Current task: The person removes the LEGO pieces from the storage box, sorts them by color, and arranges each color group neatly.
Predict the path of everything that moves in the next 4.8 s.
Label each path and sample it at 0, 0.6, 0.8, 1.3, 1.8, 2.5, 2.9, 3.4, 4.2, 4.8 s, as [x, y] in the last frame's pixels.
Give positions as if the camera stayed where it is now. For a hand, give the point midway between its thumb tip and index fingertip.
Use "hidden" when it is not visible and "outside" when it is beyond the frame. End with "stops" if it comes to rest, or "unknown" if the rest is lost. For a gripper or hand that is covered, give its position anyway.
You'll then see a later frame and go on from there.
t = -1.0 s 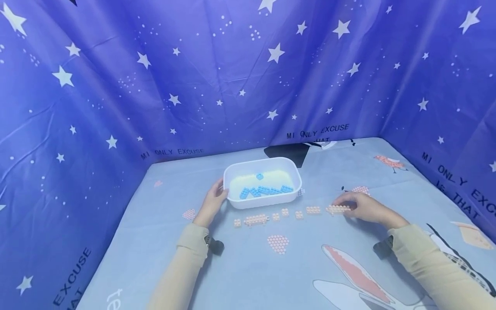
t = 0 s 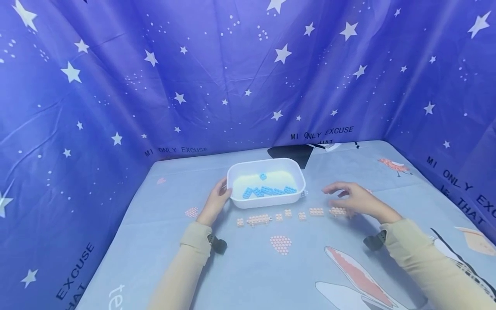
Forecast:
right hand: [331, 197] [306, 182] [296, 180] [273, 177] [257, 180] [248, 187] [247, 190] [248, 192] [249, 192] [243, 186]

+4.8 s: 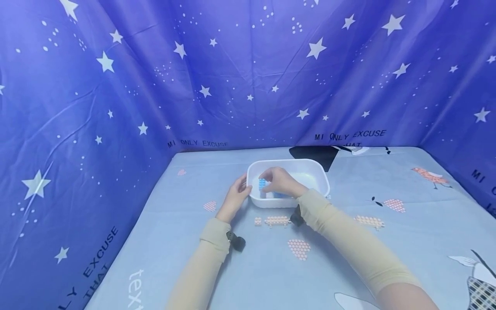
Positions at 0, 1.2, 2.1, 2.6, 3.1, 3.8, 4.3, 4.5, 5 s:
blue LEGO brick: [263, 184] [260, 206] [252, 237] [251, 245] stops
right hand: [264, 185] [261, 207] [253, 241] [252, 249] [252, 250] [255, 240] [261, 217] [265, 204] [274, 184]

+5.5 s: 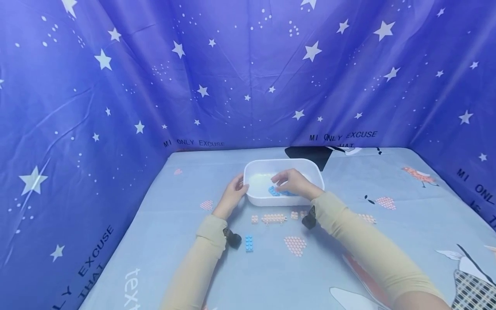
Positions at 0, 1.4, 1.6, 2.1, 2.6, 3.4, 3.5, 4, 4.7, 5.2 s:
blue LEGO brick: [274, 191] [269, 190] [269, 190] [269, 189] [269, 183] [266, 198] [265, 201] [264, 218] [263, 236] [262, 244]
right hand: [277, 186] [273, 191] [273, 192] [272, 191] [273, 184] [270, 199] [269, 203] [266, 219] [264, 238] [264, 246]

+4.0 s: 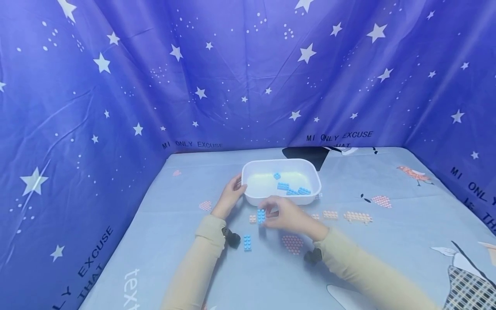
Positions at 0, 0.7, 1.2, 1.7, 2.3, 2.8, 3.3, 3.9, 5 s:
blue LEGO brick: [261, 217] [260, 234] [259, 242] stops
right hand: [263, 218] [261, 237] [261, 245] [262, 246] [260, 243] [261, 226] [269, 201] [279, 180] [284, 182]

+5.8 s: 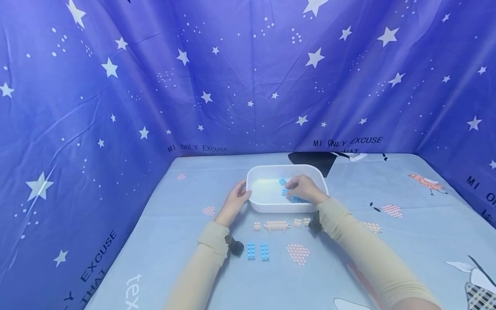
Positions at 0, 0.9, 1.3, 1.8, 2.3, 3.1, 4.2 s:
blue LEGO brick: [288, 193] [286, 193] [285, 193] [285, 191] [285, 187] [284, 200] [278, 234]
right hand: [290, 192] [291, 192] [291, 193] [292, 190] [292, 188] [291, 201] [283, 236]

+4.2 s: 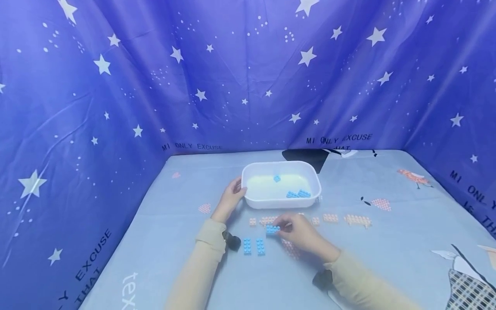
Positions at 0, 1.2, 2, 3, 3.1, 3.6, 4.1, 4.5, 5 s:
blue LEGO brick: [292, 195] [292, 195] [292, 195] [289, 194] [289, 195] [284, 193] [281, 190] [281, 184] [281, 191]
right hand: [278, 231] [277, 236] [292, 197] [294, 194] [294, 195] [291, 195] [287, 191] [288, 185] [288, 194]

